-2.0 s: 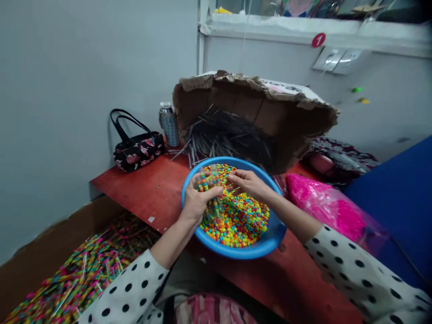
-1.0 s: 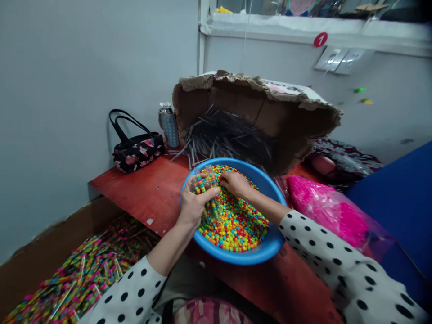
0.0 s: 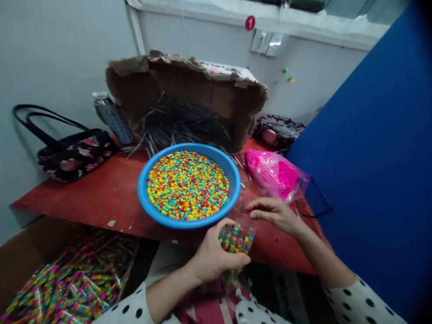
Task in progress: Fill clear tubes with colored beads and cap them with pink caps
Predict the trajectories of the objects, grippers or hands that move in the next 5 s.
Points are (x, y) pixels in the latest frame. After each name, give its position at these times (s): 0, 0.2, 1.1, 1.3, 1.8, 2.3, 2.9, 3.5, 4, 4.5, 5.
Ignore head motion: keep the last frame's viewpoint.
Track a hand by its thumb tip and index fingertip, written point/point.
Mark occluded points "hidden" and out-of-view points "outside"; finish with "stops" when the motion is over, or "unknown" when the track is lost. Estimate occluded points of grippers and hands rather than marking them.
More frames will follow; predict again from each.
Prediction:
bundle of bead-filled clear tubes: (236, 245) (231, 247) (231, 256) (230, 256) (230, 266) (234, 248) (250, 229) (250, 228) (249, 227) (247, 223) (239, 225)
bead-filled tube with pink cap: hidden hidden (240, 254) (242, 253) (254, 215) stops
left hand: (250, 259)/(238, 231) (245, 260)/(233, 236) (243, 265)/(234, 245) (243, 266)/(233, 244) (239, 285)/(241, 256) (245, 260)/(236, 236) (259, 239)/(251, 221) (258, 238)/(251, 220) (257, 237)/(253, 220) (256, 233)/(253, 217) (254, 227)/(245, 215)
right hand: (251, 215)/(247, 211) (256, 234)/(248, 231) (245, 243)/(241, 237) (247, 240)/(244, 234) (285, 198)/(280, 195) (287, 194)/(285, 193) (265, 214)/(262, 214) (264, 218)/(259, 215) (264, 221)/(258, 215) (259, 222)/(256, 214) (271, 203)/(267, 198)

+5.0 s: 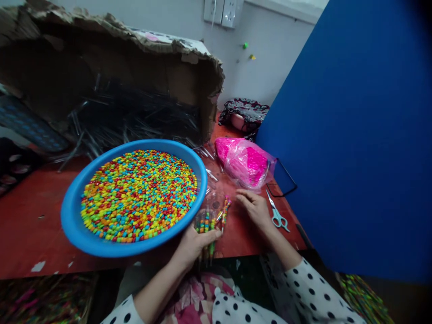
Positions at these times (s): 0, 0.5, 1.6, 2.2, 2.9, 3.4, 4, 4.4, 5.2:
bundle of bead-filled clear tubes: (207, 229) (214, 222) (216, 219) (209, 222) (214, 219) stops
bead-filled tube with pink cap: hidden hidden (224, 227) (227, 209) stops
left hand: (221, 228)/(213, 214) (225, 222)/(216, 209) (228, 221)/(220, 208) (221, 217)/(217, 210) (226, 217)/(220, 209) (231, 221)/(220, 210) stops
right hand: (241, 194)/(237, 190) (257, 182)/(253, 180) (232, 210)/(229, 202) (248, 187)/(243, 184) (256, 180)/(253, 179) (232, 210)/(231, 206) (232, 206)/(228, 205) (230, 214)/(225, 208) (230, 213)/(225, 207)

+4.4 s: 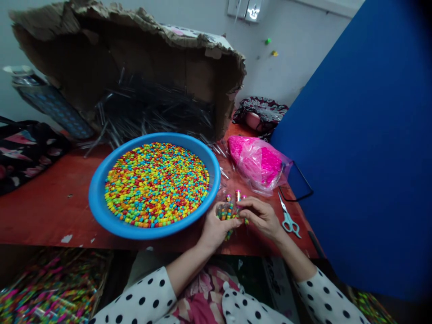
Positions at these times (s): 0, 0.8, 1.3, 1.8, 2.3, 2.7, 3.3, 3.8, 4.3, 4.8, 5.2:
bead-filled tube with pink cap: hidden hidden hidden (232, 225) (235, 221) (233, 224) (234, 224) (238, 213) (212, 160) hidden hidden
left hand: (244, 221)/(231, 210) (242, 219)/(231, 210) (241, 217)/(231, 209) (241, 218)/(232, 210) (242, 217)/(231, 209) (243, 220)/(234, 211) (244, 220)/(232, 210) (238, 209)/(232, 202) (231, 210)/(229, 211) (234, 211)/(230, 209) (237, 209)/(230, 205)
right hand: (242, 211)/(237, 206) (241, 210)/(238, 204) (239, 212)/(238, 207) (240, 206)/(237, 204) (242, 206)/(242, 204) (241, 208)/(238, 204) (242, 213)/(240, 209) (248, 198)/(248, 193) (226, 151)/(225, 146) (251, 170)/(247, 169) (261, 180)/(261, 180)

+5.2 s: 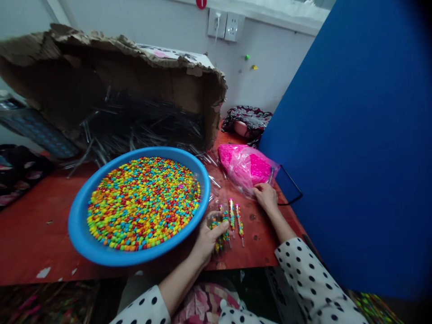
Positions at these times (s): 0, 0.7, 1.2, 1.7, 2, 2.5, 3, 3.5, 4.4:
left hand: (228, 221)/(222, 217) (231, 223)/(224, 217) (233, 223)/(226, 217) (237, 226)/(229, 219) (237, 228)/(229, 221) (234, 227)/(227, 220) (222, 219)/(221, 220) (229, 224)/(222, 213) (235, 229)/(229, 223)
right hand: (253, 187)/(253, 187) (254, 185)/(255, 185) (239, 189)/(239, 187) (237, 205)/(234, 202) (236, 211)/(235, 205) (235, 214)/(235, 211) (242, 201)/(241, 197) (243, 206)/(240, 204) (235, 212)/(231, 210)

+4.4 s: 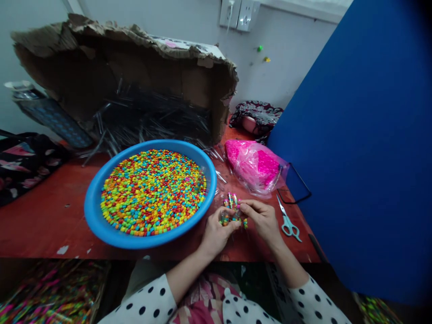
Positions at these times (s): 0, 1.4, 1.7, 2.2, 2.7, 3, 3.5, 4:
left hand: (240, 222)/(234, 217) (230, 216)/(228, 205) (234, 214)/(229, 202) (238, 214)/(234, 209) (240, 219)/(236, 213) (239, 219)/(236, 214) (239, 216)/(234, 213) (238, 217)/(232, 214)
right hand: (240, 206)/(237, 204) (270, 184)/(266, 183) (271, 182)/(269, 180) (260, 191)/(257, 189) (243, 203)/(240, 203) (242, 203)/(239, 203) (238, 210)/(236, 203) (238, 210)/(237, 202)

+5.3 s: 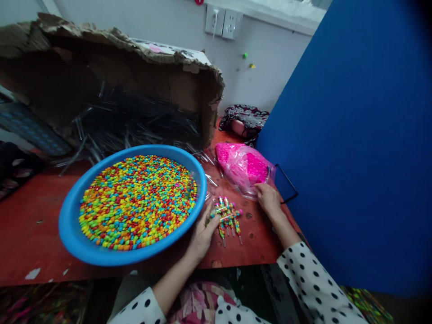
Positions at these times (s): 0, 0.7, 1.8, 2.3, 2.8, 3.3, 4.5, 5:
left hand: (219, 216)/(216, 201) (230, 221)/(230, 212) (223, 214)/(219, 201) (217, 213)/(223, 207) (226, 221)/(230, 218) (228, 221)/(231, 223) (198, 178)/(193, 176) (194, 171)/(199, 164)
right hand: (256, 189)/(252, 187) (234, 207)/(231, 200) (257, 187)/(253, 185) (257, 190)/(256, 187) (230, 211)/(225, 207) (229, 218)/(225, 213) (223, 203)/(218, 198) (270, 188)/(266, 185)

